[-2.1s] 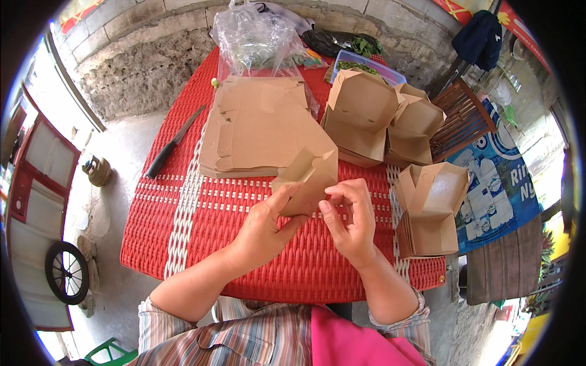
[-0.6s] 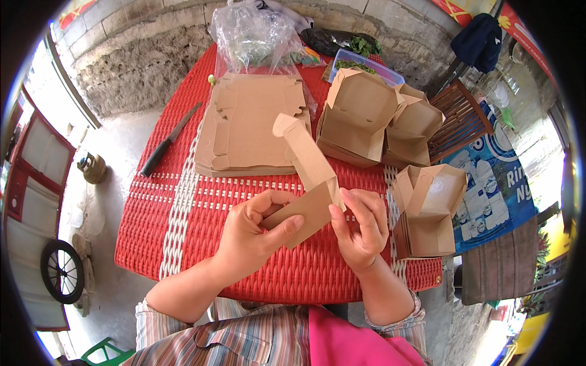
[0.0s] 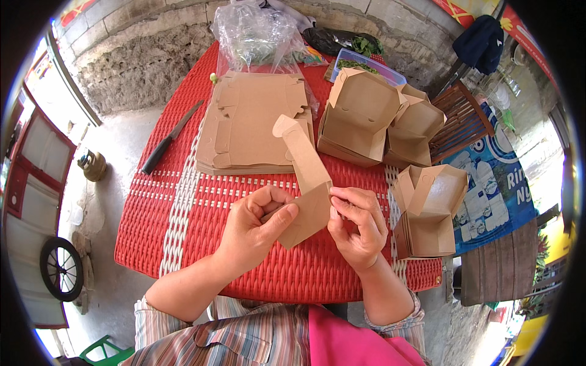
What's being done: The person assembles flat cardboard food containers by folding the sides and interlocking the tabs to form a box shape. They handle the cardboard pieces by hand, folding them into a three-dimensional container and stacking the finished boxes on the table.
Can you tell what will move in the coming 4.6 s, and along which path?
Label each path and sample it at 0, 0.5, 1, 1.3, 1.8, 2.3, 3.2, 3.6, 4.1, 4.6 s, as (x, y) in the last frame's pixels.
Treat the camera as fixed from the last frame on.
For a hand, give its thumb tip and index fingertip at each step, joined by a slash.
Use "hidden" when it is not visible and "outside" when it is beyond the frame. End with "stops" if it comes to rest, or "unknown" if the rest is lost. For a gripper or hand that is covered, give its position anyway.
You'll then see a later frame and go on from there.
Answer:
brown cardboard food box: (307, 195) (305, 195) (304, 190) (315, 153) (331, 151) (274, 174) (278, 176) (278, 175) (276, 174) (281, 169)
left hand: (293, 207)/(295, 210) (293, 204)/(298, 205) (300, 209)/(304, 207) (259, 182)/(268, 180) (236, 169)/(228, 144) (283, 202)/(289, 182) (281, 191)/(289, 197) (284, 190)/(285, 190) (288, 194)/(284, 196) (291, 201)/(287, 201)
right hand: (332, 209)/(332, 198) (328, 218)/(321, 208) (323, 210)/(337, 164) (375, 178)/(381, 150) (318, 206)/(322, 180) (318, 206)/(308, 184) (298, 219)/(298, 203) (295, 224)/(300, 215) (305, 210)/(314, 206) (310, 206)/(321, 204)

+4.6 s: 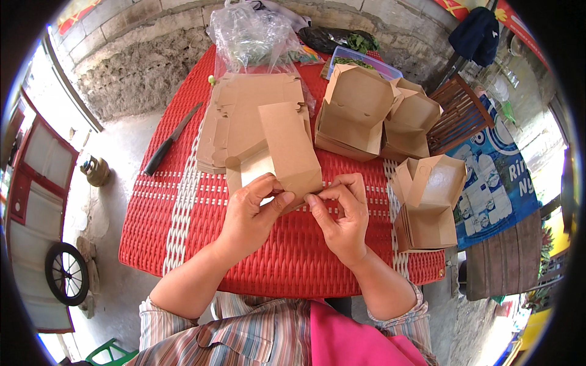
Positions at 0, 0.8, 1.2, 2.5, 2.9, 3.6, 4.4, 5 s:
brown cardboard food box: (277, 165) (265, 178) (268, 180) (273, 187) (276, 187) (278, 186) (285, 183) (284, 180)
right hand: (308, 200)/(318, 198) (308, 204)/(317, 180) (308, 207)/(327, 179) (316, 209)/(312, 198) (318, 204)/(315, 196) (315, 204)/(304, 189) (304, 200)/(307, 185) (308, 215)/(294, 202)

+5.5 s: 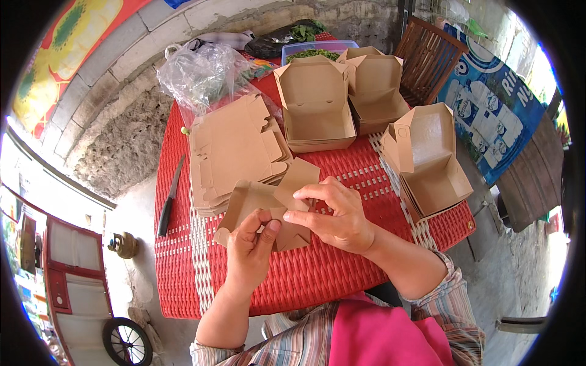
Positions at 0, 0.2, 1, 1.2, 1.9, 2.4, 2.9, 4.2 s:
brown cardboard food box: (268, 203) (268, 203) (264, 204) (254, 185) (228, 207) (225, 219) (240, 173) (225, 222)
left hand: (274, 221)/(277, 222) (275, 220)/(278, 222) (267, 220)/(262, 212) (226, 213)/(222, 201) (249, 214)/(249, 199) (253, 218)/(246, 198) (275, 223)/(273, 200) (279, 209)/(275, 203)
right hand: (304, 219)/(290, 215) (301, 221)/(291, 213) (291, 217)/(277, 197) (294, 210)/(289, 168) (286, 216)/(265, 193) (278, 231)/(271, 182) (281, 224)/(284, 170) (295, 199)/(290, 190)

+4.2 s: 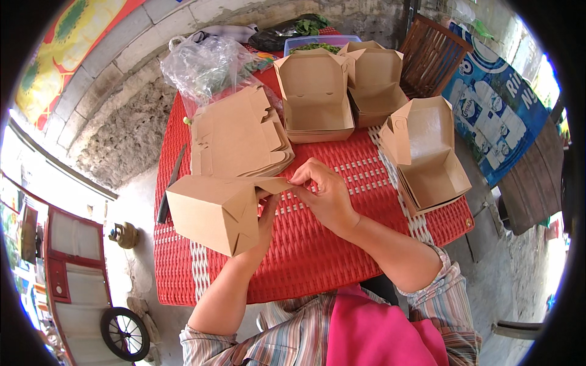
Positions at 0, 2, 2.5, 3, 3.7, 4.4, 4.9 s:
brown cardboard food box: (223, 209) (229, 206) (228, 207) (227, 197) (251, 188) (217, 172) (256, 197)
left hand: (276, 197)/(272, 192) (276, 193)/(275, 186) (273, 194)/(272, 190) (269, 195)/(272, 187) (280, 201)/(278, 186) (254, 188)/(239, 174) (265, 210)/(247, 172)
right hand: (292, 188)/(288, 178) (288, 189)/(284, 183) (287, 191)/(283, 185) (287, 194)/(284, 188) (302, 174)/(305, 159) (287, 188)/(283, 169) (270, 225)/(262, 176)

